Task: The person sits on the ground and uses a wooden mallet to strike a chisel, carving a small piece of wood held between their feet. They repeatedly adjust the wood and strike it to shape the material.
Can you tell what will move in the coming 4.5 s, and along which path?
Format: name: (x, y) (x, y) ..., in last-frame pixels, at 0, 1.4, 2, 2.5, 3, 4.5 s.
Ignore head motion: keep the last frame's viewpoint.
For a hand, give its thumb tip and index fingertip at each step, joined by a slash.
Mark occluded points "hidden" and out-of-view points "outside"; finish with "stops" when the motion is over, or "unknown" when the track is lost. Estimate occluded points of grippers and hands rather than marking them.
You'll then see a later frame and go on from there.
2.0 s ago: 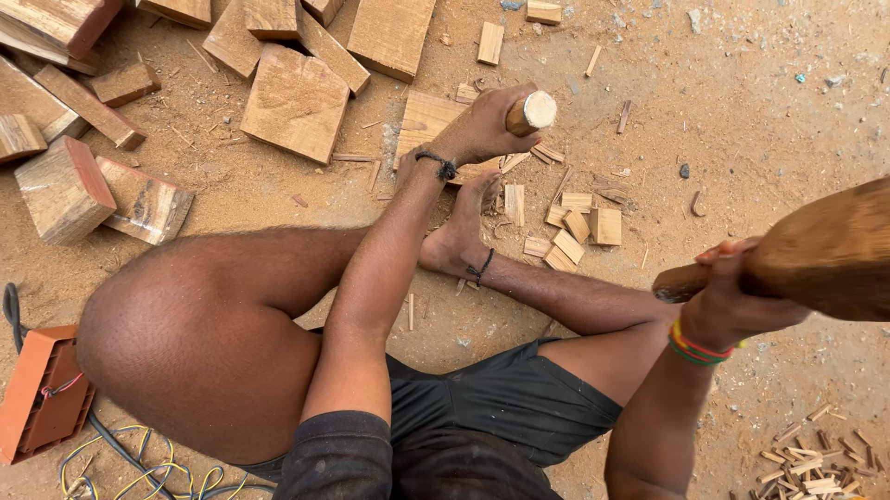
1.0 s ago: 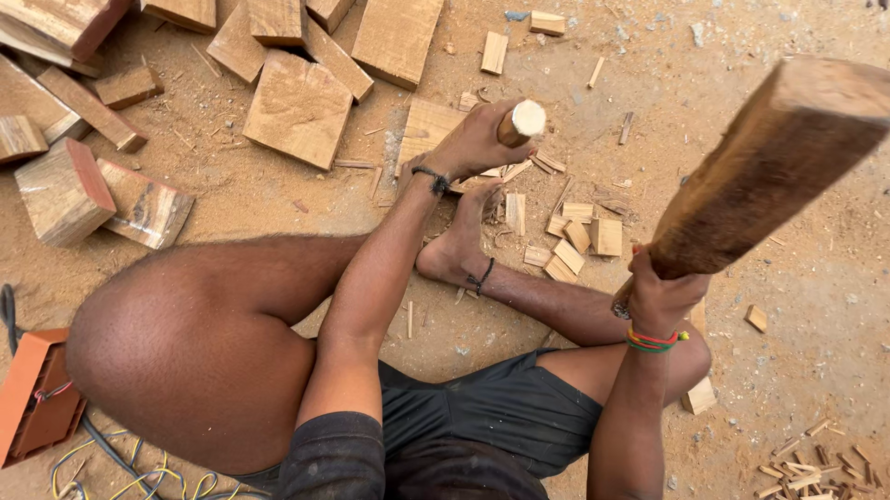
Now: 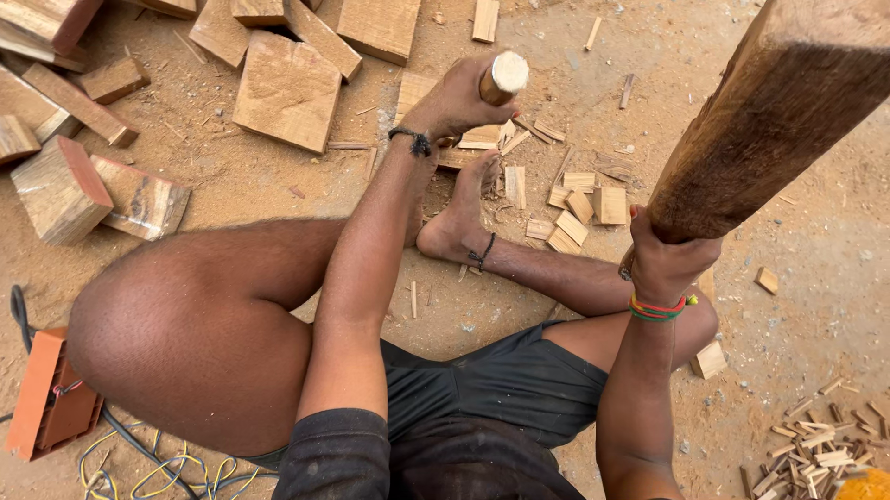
wooden mallet: (765, 125) (706, 100) (670, 115) (762, 91) (619, 80) (636, 94)
left hand: (520, 115)/(517, 73) (513, 111)/(504, 57) (521, 92)/(510, 56) (513, 113)/(511, 63) (515, 117)/(516, 70) (510, 115)/(507, 66)
right hand: (636, 207)/(678, 198) (624, 201)/(680, 173) (618, 201)/(667, 180) (645, 168)/(709, 139) (606, 170)/(660, 127) (608, 178)/(660, 148)

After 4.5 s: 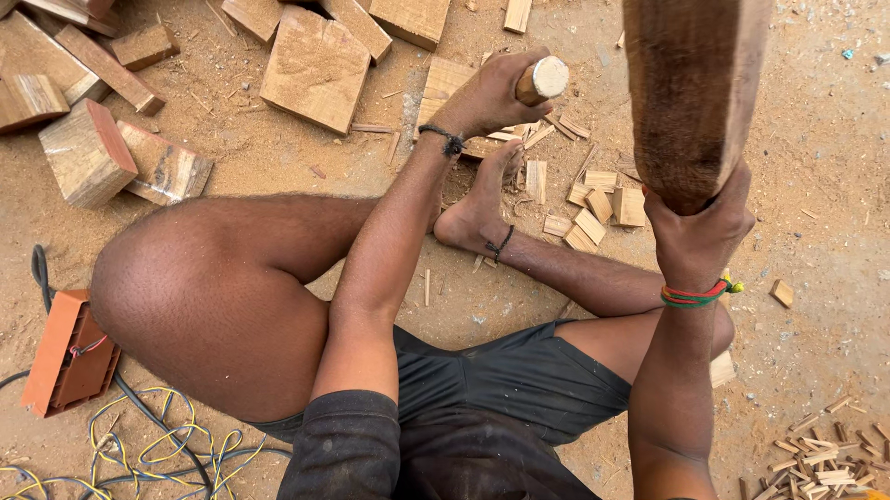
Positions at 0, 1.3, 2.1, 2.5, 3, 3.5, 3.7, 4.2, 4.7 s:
wooden mallet: (691, 97) (635, 91) (618, 95) (610, 143) (622, 115) stops
wooden-handled chisel: (538, 82) (515, 85) (471, 80) (483, 19) (442, 40) (440, 52) (445, 58) (438, 57) (438, 54)
bunch of split wood sticks: (508, 133) (508, 133) (508, 133) (508, 133) (513, 120) (488, 125) (489, 123) (496, 121) (501, 102)
left hand: (551, 110)/(552, 59) (530, 119)/(526, 86) (499, 103)/(489, 74) (515, 31)/(493, 3) (466, 40)/(449, 14) (459, 61)/(446, 31) stops
right hand: (653, 182)/(712, 155) (642, 171)/(703, 121) (606, 184)/(650, 160) (598, 201)/(627, 190) (504, 145)/(510, 122) (485, 146)/(490, 137) (486, 144)/(489, 136) (516, 114)/(527, 71) (494, 122)/(506, 95)

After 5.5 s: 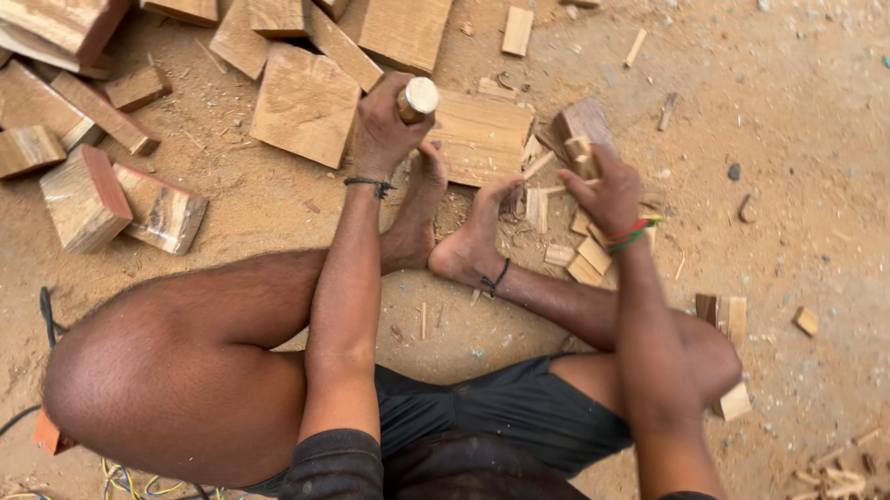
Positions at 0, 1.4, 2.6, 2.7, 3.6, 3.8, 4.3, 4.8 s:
wooden-handled chisel: (416, 101) (432, 115) (453, 119) (450, 115) (451, 104) (456, 109) (466, 117) (475, 110)
small flat wood block: hidden hidden (811, 310) (828, 260) (482, 152) (476, 151) (474, 155) hidden
left hand: (433, 99)/(415, 78) (465, 114)/(438, 94) (483, 126)/(462, 104) (478, 119)/(454, 95) (481, 105)/(458, 82) (486, 110)/(464, 85) (494, 121)/(474, 93) (513, 118)/(491, 93)
right hand: (565, 170)/(587, 162) (619, 322)/(624, 321) (801, 313)/(809, 307) (803, 272)/(815, 264) (491, 161)/(489, 144) (488, 163)/(483, 148) (485, 165)/(477, 149) (582, 131)/(582, 126)

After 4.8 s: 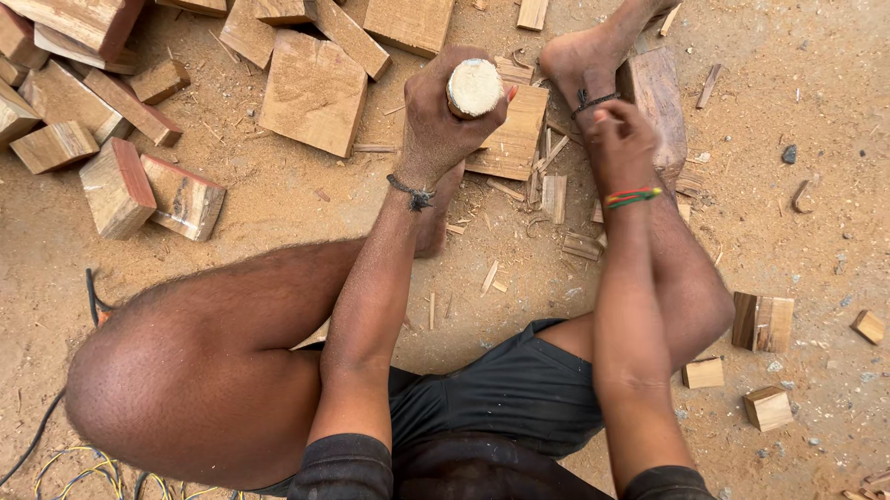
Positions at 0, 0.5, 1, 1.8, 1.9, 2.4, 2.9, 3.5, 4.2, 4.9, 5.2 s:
wooden mallet: (661, 111) (668, 117) (663, 108) (852, 183) (858, 216) outside (761, 151) (762, 163) (750, 171) (873, 133) (562, 164)
wooden-handled chisel: (473, 90) (546, 121) (544, 111) (564, 119) (559, 96) (538, 122) (564, 116) (532, 107) (562, 148) (531, 119) (516, 119)
left hand: (514, 99)/(489, 72) (568, 139)/(563, 96) (568, 114)/(546, 84) (578, 143)/(576, 93) (578, 134)/(577, 76) (552, 159)/(556, 106) (563, 161)/(584, 96) (551, 145)/(546, 93) (566, 180)/(572, 143) (545, 153)/(546, 107) (532, 151)/(531, 120)
right hand: (598, 116)/(599, 111) (664, 179)/(687, 181) (666, 172)/(697, 164) (717, 236)/(764, 221) (718, 256)/(780, 243) (786, 233)/outside (708, 220)/(801, 238) (660, 262)/(740, 232) (651, 260)/(726, 237) (710, 212)/(834, 209) (624, 223)/(676, 159)

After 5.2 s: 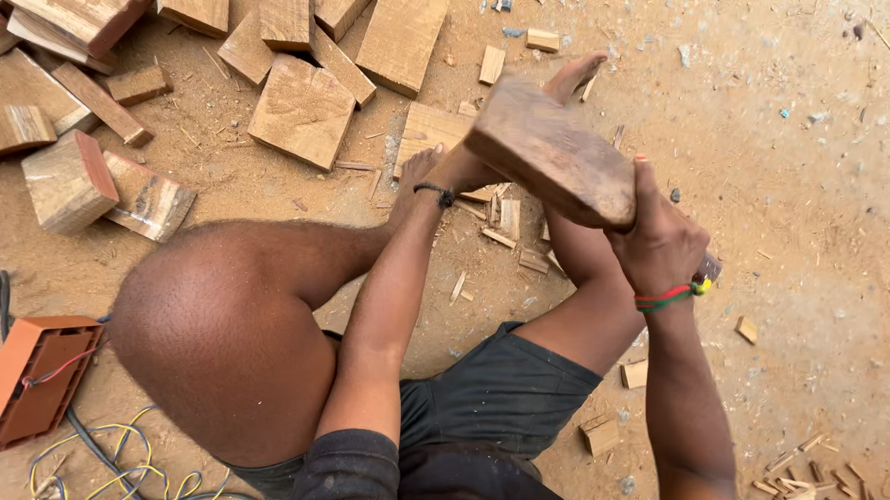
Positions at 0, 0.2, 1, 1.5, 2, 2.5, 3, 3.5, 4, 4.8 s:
wooden mallet: (563, 156) (616, 161) (685, 261) (723, 272) (736, 269) (686, 230) (757, 144) (574, 112) (572, 177) (653, 390)
wooden-handled chisel: (508, 135) (499, 136) (509, 123) (511, 124) (515, 126) (501, 115) (495, 120) (496, 131) (476, 142) (616, 154)
left hand: (517, 166)/(516, 141) (514, 163)/(520, 120) (535, 150)/(524, 116) (534, 148)/(521, 119) (530, 162)/(532, 126) (522, 146)/(520, 106) (519, 151)/(517, 114) (513, 152)/(510, 133) (502, 156)/(493, 137) (622, 179)/(627, 136)
right hand: (606, 209)/(651, 149) (623, 242)/(688, 189) (637, 304)/(647, 297) (688, 309)/(671, 300) (672, 298)/(671, 300) (624, 281)/(643, 277) (658, 205)/(732, 179) (595, 180)/(666, 132) (590, 249)/(643, 206) (620, 424)/(658, 430)

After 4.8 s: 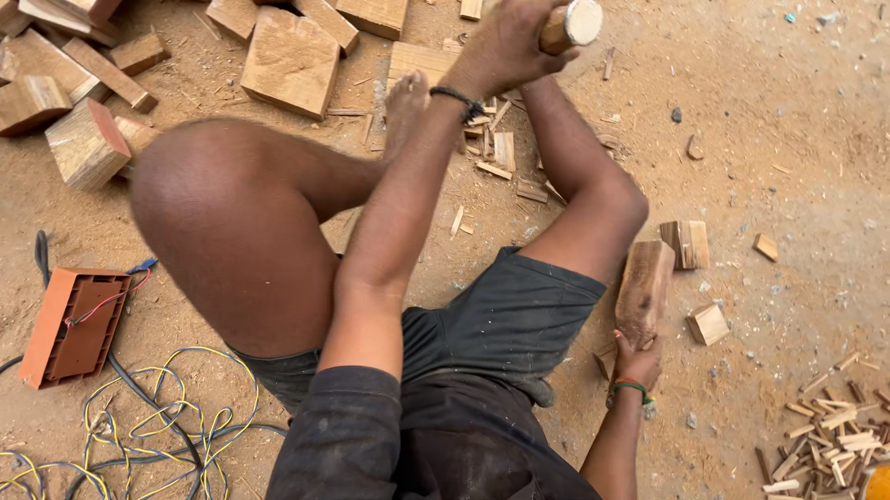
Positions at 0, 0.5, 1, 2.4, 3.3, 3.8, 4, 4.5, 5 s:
wooden mallet: (644, 292) (619, 271) stops
wooden-handled chisel: (567, 28) hidden hidden (419, 100) (395, 109) (401, 102) (400, 99) (389, 95) (406, 81)
bunch of split wood sticks: (477, 122) (477, 122) (477, 122) (452, 169) (431, 131) (442, 132) (492, 125) hidden hidden
right hand: (615, 330)/(654, 332) (655, 281)/(668, 276) (487, 163)/(486, 150) (456, 186)/(461, 177) (431, 143)/(444, 132) (439, 143)/(450, 130) (490, 140)/(501, 131) (742, 249)/(755, 257) (429, 196)/(438, 174)

